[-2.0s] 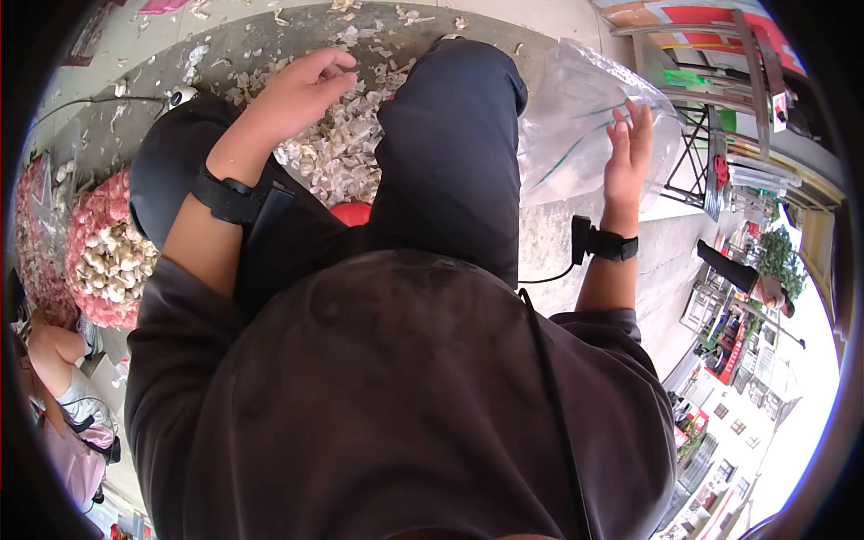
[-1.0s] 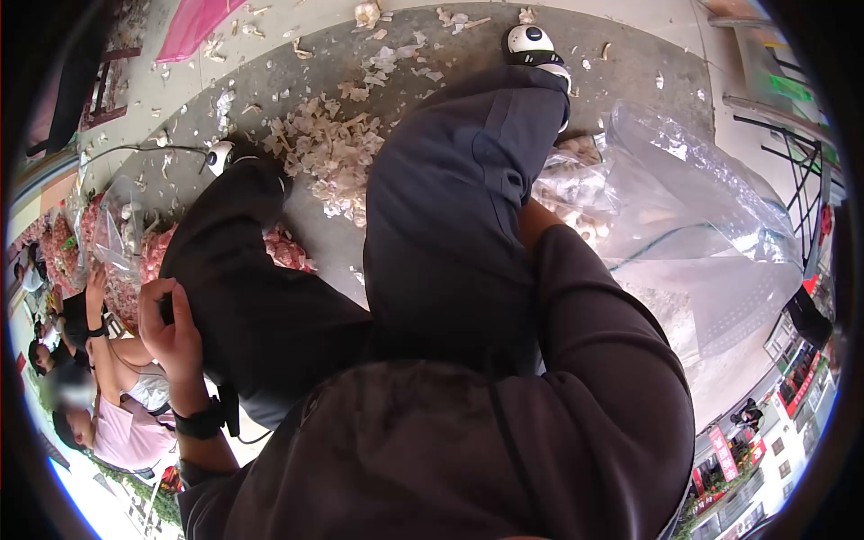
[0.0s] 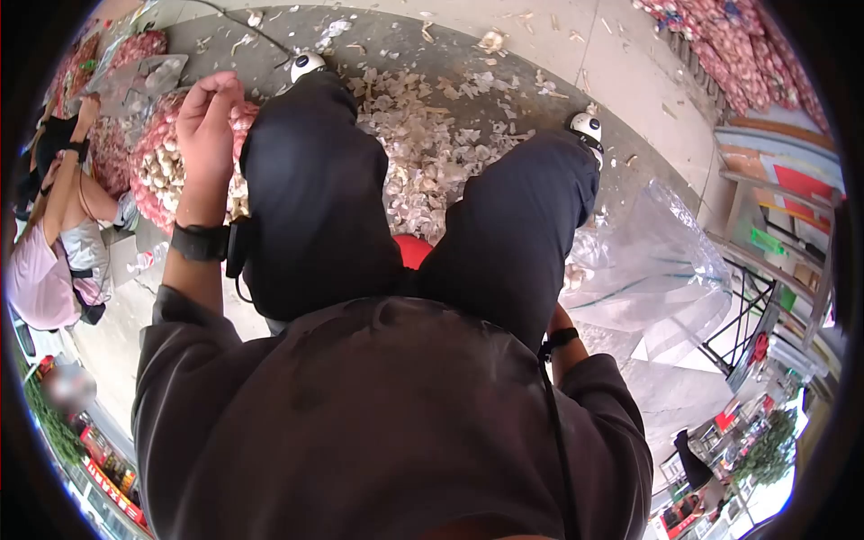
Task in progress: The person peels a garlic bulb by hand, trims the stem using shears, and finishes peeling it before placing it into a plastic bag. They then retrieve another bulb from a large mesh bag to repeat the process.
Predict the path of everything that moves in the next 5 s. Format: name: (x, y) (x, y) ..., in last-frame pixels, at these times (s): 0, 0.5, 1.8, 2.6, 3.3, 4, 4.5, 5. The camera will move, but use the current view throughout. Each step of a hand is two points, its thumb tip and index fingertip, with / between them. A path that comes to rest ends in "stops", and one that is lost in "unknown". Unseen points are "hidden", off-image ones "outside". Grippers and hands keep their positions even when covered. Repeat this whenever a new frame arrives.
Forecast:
shears with orange and yellow handles: hidden (578, 338) (798, 298) (505, 117) (435, 147) (435, 146) (442, 144) (452, 151)
large white garlic bulb: hidden hidden hidden (191, 57) (375, 39) (386, 58) (399, 72) (406, 80)
left hand: (225, 89)/(231, 78) (256, 216)/(258, 215) (264, 198)/(267, 200) (142, 58)/(195, 10) (363, 41)/(393, 7) (348, 34)/(420, 40) (406, 71)/(428, 63) (420, 91)/(432, 70)
right hand: (551, 289)/(542, 292) (587, 327)/(579, 334) (766, 379)/(798, 295) (446, 248)/(486, 86) (408, 241)/(430, 142) (407, 229)/(445, 120) (413, 209)/(450, 115) (426, 190)/(460, 119)

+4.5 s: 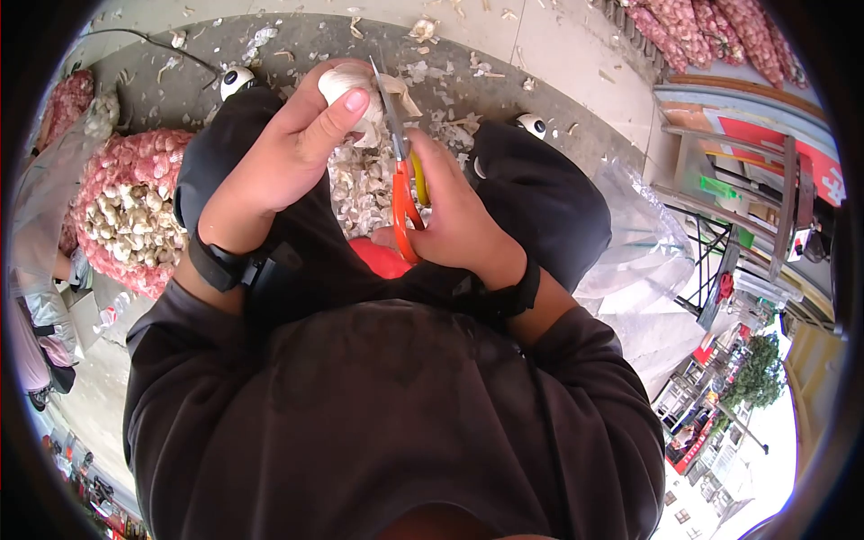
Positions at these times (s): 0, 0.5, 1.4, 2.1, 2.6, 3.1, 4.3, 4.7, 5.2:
shears with orange and yellow handles: (401, 162) (410, 166) (495, 190) (511, 345) (497, 346) (523, 304) (550, 259) stops
large white garlic bulb: (350, 93) (356, 99) (370, 110) (366, 124) (367, 114) (400, 138) (436, 211) (435, 207) (449, 211)
left hand: (360, 94)/(377, 76) (376, 112)/(381, 83) (393, 145)/(406, 77) (373, 170)/(395, 82) (377, 141)/(396, 114) (405, 178)/(427, 121) (450, 246)/(457, 216) (439, 237)/(456, 188) (445, 249)/(478, 189)
right hand: (379, 230)/(405, 129) (387, 206)/(414, 130) (489, 210)/(504, 162) (522, 346)/(531, 326) (500, 341)/(515, 329) (523, 293)/(550, 297) (469, 234)/(481, 240) (478, 217)/(489, 198) (454, 241)/(469, 196)

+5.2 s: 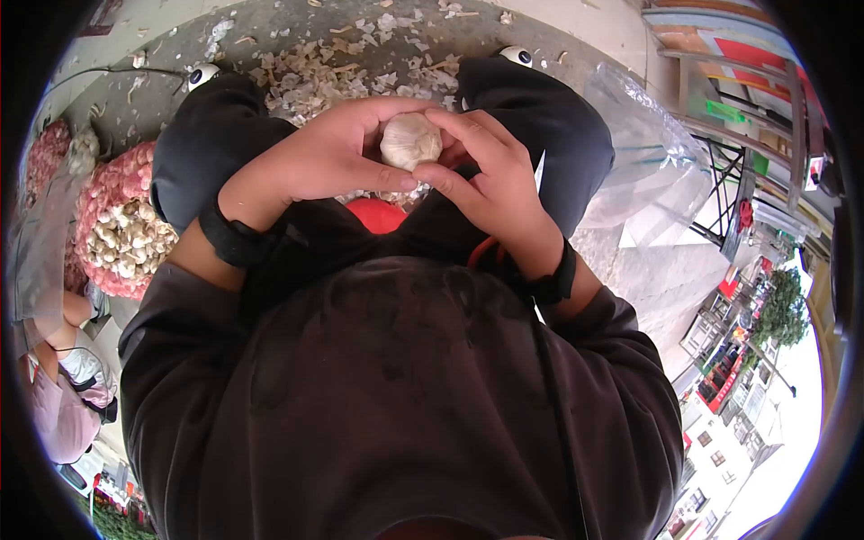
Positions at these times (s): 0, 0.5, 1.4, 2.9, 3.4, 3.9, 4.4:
large white garlic bulb: (410, 140) (404, 157) (438, 145) (428, 133) (401, 105) (417, 144) (426, 160)
left hand: (413, 182)/(441, 113) (420, 139)/(434, 127) (421, 88)/(452, 138) (411, 72)/(459, 108) (421, 138)/(416, 73) (419, 177)/(438, 139) (436, 187)/(452, 141)
right hand: (422, 172)/(429, 119) (421, 160)/(424, 128) (415, 144)/(424, 101) (457, 130)/(439, 97) (433, 128)/(438, 87) (406, 161)/(408, 106) (442, 143)/(414, 120)

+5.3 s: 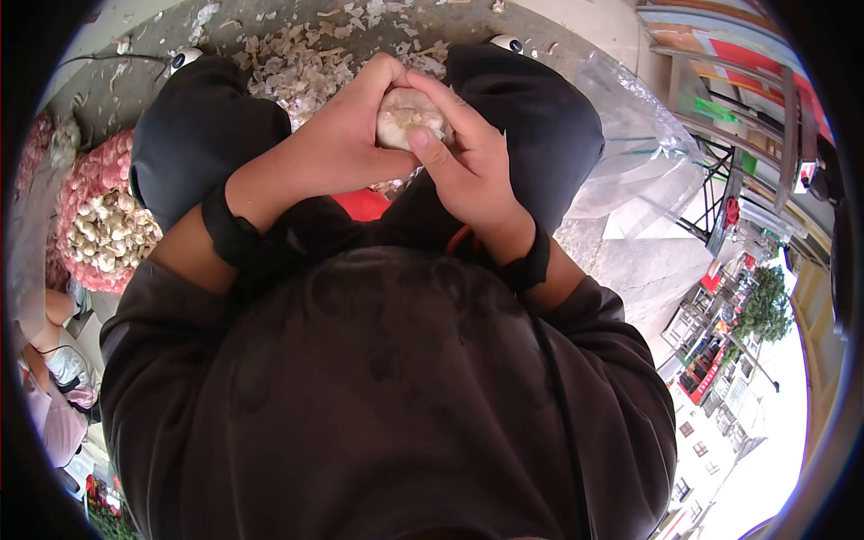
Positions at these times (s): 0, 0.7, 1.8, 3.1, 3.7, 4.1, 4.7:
large white garlic bulb: (412, 119) (404, 120) (393, 114) (391, 118) (391, 97) (395, 107) (397, 120)
left hand: (418, 155)/(422, 96) (399, 145)/(430, 99) (375, 134)/(413, 92) (366, 133)/(414, 98) (372, 132)/(415, 72) (376, 129)/(414, 78) (380, 141)/(416, 93)
right hand: (424, 120)/(407, 88) (392, 138)/(423, 77) (418, 121)/(419, 112) (416, 123)/(416, 115) (421, 115)/(431, 76) (420, 122)/(424, 92) (429, 128)/(433, 121)

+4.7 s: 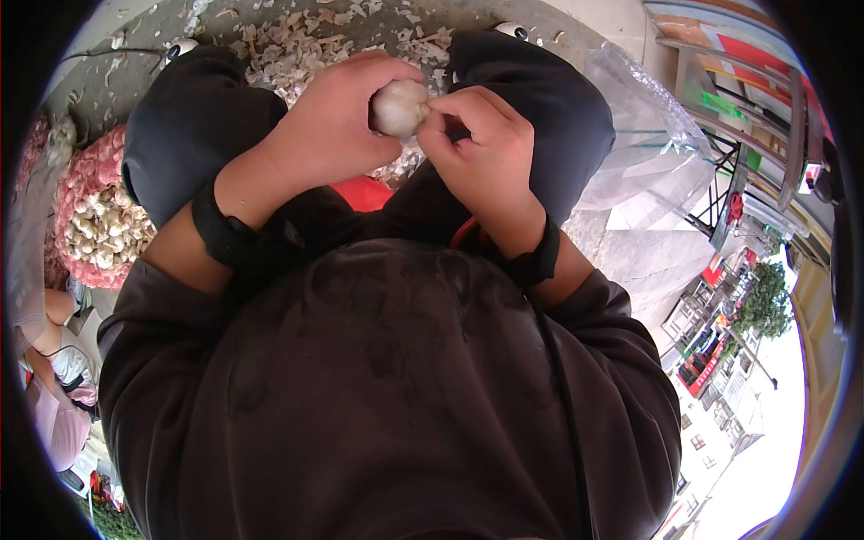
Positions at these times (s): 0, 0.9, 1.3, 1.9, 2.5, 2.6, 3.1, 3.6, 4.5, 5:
large white garlic bulb: (401, 108) (394, 111) (399, 113) (390, 100) (396, 90) (392, 86) (387, 86) (399, 116) (432, 203) (675, 243)
left hand: (383, 130)/(421, 80) (371, 127)/(414, 85) (373, 134)/(421, 97) (359, 126)/(417, 76) (370, 130)/(425, 63) (387, 121)/(424, 62) (415, 106)/(418, 77) (403, 60)/(423, 72) (439, 219)/(486, 137) (416, 240)/(471, 166)
right hand: (435, 117)/(440, 109) (424, 118)/(421, 102) (435, 115)/(435, 103) (423, 108)/(432, 74) (428, 108)/(430, 81) (420, 111)/(429, 74) (420, 113)/(431, 93) (400, 154)/(420, 62) (438, 229)/(439, 183) (674, 227)/(675, 225)

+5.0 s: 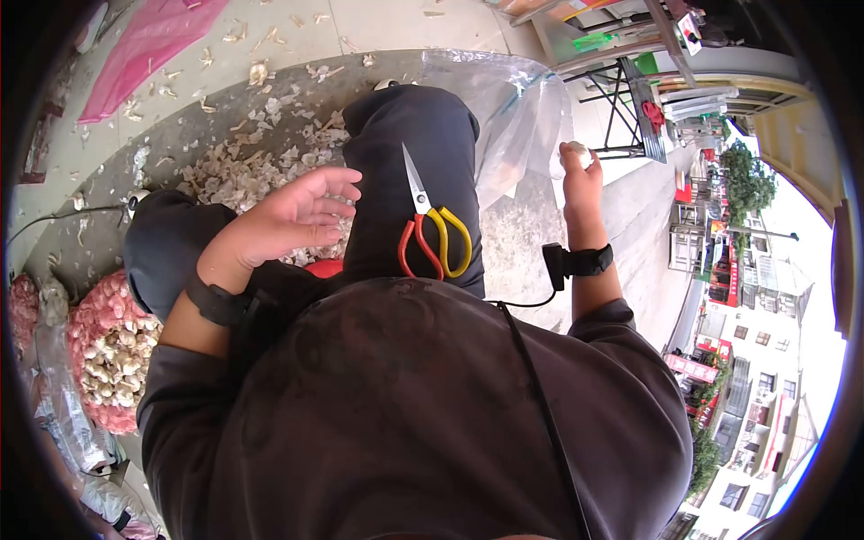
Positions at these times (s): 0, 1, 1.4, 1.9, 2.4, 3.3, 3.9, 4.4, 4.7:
clear plastic bag: (516, 119) (536, 139) (502, 92) stops
shears with orange and yellow handles: (424, 208) (424, 208) (424, 208) (467, 183) (499, 193) (401, 132) (461, 211) (371, 209) (360, 209)
small white garlic bulb: hidden hidden hidden hidden hidden (133, 343) (138, 230) (224, 188) (226, 186)
left hand: (340, 235)/(358, 177) (312, 218)/(331, 176) (87, 254)/(86, 236) (196, 344)/(190, 342) (211, 321)/(200, 325) (121, 347)/(126, 324) (133, 241)/(128, 200) (197, 177)/(220, 160) (202, 175)/(223, 160)
right hand: (562, 145)/(568, 146) (543, 173)/(538, 159) (454, 199)/(444, 178) (415, 252)/(413, 228) (433, 250)/(440, 201) (347, 160)/(291, 189) (437, 239)/(427, 204) (346, 259)/(334, 193) (337, 253)/(325, 187)

